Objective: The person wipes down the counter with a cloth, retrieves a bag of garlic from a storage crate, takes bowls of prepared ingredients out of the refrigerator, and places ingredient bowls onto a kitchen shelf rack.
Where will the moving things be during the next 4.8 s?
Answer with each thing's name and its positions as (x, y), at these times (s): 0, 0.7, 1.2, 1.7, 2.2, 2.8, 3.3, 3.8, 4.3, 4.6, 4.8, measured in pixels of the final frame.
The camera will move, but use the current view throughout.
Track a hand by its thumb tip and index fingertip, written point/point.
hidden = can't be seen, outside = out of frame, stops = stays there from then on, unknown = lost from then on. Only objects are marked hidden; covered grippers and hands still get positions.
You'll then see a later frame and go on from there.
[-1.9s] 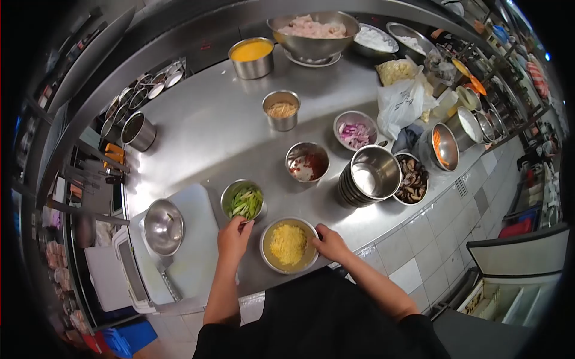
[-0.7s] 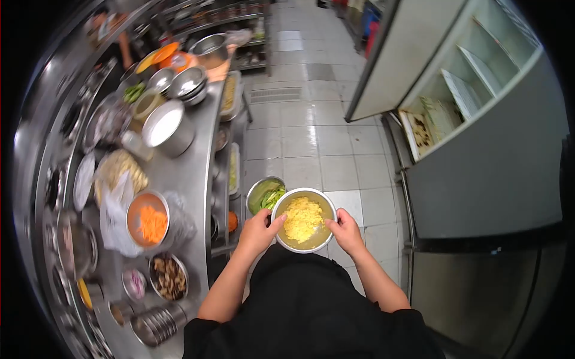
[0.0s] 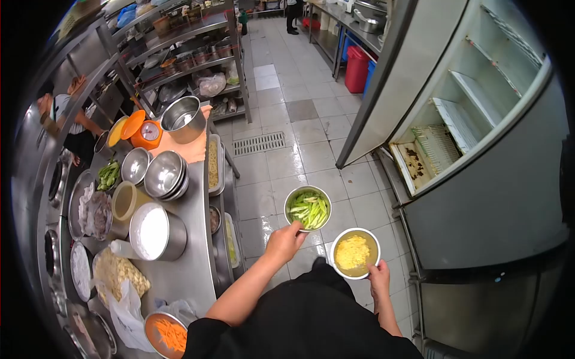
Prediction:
steel pot of green vegetables: (308, 208) (249, 69) (209, 10) (221, 12) (222, 11) (222, 11) (222, 11) hidden hidden hidden hidden
steel bowl of minced yellow food: (355, 253) (299, 105) (287, 68) (277, 33) outside (196, 13) (196, 13) hidden hidden hidden hidden
left hand: (307, 232)/(300, 227) (251, 74)/(246, 73) (211, 10)/(206, 11) (223, 8)/(219, 10) (201, 5)/(198, 4) (204, 66)/(206, 70) (240, 83)/(244, 88) (279, 138)/(285, 142) (259, 202)/(265, 205) (269, 250)/(275, 252) (271, 287)/(277, 285)
right hand: (368, 262)/(369, 260) (314, 107)/(317, 109) (299, 73)/(301, 74) (287, 38)/(290, 39) outside (210, 5)/(209, 7) outside (231, 83)/(231, 86) (222, 163)/(223, 168) (159, 283)/(158, 285) (149, 320)/(147, 312)

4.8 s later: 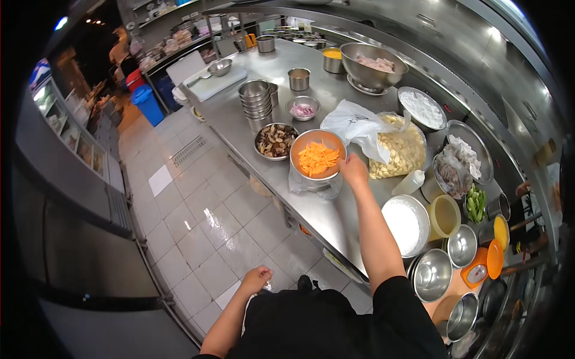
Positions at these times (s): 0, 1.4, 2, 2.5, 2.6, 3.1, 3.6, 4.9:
steel bowl of carrot strips: (318, 155) (337, 215) stops
clear plastic cover: (314, 184) (344, 149) (342, 159) (347, 127) (341, 108) (267, 43) (239, 70) (237, 49)
steel pot of orange sauce: hidden (316, 162) (315, 163) (314, 128) (310, 112) (262, 52) (282, 54) (309, 61)
left hand: (273, 270)/(271, 273) (339, 123)/(334, 124) (334, 141)/(329, 145) (332, 103)/(328, 107) (322, 84)/(321, 88) (257, 37)/(258, 38) (226, 60)/(229, 60) (227, 53)/(228, 51)
right hand: (342, 158)/(349, 161) (344, 215)/(352, 215) (333, 171)/(333, 178) (336, 131)/(338, 139) (331, 111)/(334, 119) (273, 42)/(275, 46) (283, 52)/(284, 55) (212, 92)/(213, 96)

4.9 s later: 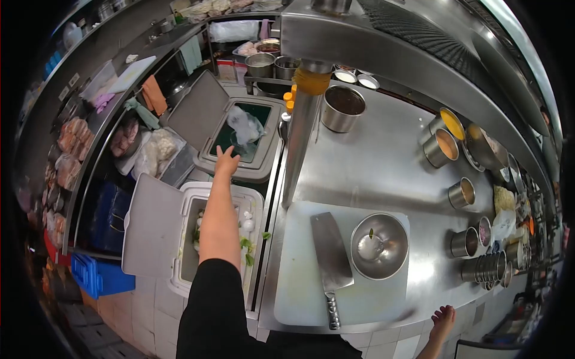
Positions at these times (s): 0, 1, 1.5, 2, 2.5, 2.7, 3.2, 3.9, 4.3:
steel bowl of sliced mushrooms: (494, 275) (494, 275) (494, 275) (494, 275) (494, 275) (494, 275) (496, 281) (498, 289) (498, 290)
dark mushroom piece: (487, 246) (487, 246) (487, 246) (487, 246) (495, 249) (494, 252) (491, 259) (491, 259) hidden
left hand: (238, 151)/(232, 143) (454, 351)/(447, 353) (485, 285)/(490, 274) (479, 282)/(480, 277) (501, 278)/(499, 276) (493, 280)/(490, 279) (496, 280)/(493, 278) (508, 288)/(509, 285) (496, 263)/(497, 259)
right hand: (452, 305)/(448, 304) outside (493, 309)/(490, 309) (498, 252)/(498, 246) (501, 252)/(500, 249) (508, 263)/(506, 259) (497, 281)/(496, 283) (501, 292)/(500, 295) (500, 294)/(500, 297)

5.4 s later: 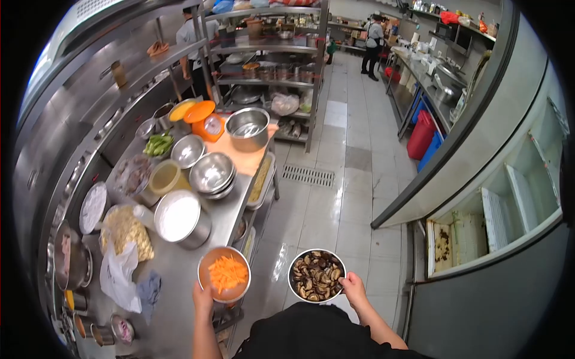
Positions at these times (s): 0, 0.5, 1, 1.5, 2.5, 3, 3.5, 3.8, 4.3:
steel bowl of carrot strips: (225, 275) (291, 186) (312, 110) (304, 110) (324, 113) (319, 149) (307, 219) (272, 274) (230, 296)
steel bowl of sliced mushrooms: (317, 276) (343, 163) (366, 85) (338, 25) (319, 27) hidden hidden hidden hidden
left hand: (209, 282)/(207, 273) (276, 191)/(276, 183) (303, 112)/(301, 109) (300, 112)/(297, 112) (328, 115)/(322, 118) (328, 158)/(322, 163) (321, 233)/(319, 235) (327, 287)/(328, 281) (319, 303)/(320, 296)
right hand: (339, 277)/(342, 280) (361, 167)/(362, 167) (377, 87)/(378, 88) (347, 27)/(346, 27) (323, 23)/(324, 23) (312, 114)/(311, 119) (295, 211)/(294, 209) (267, 264)/(267, 262) (229, 291)/(229, 290)

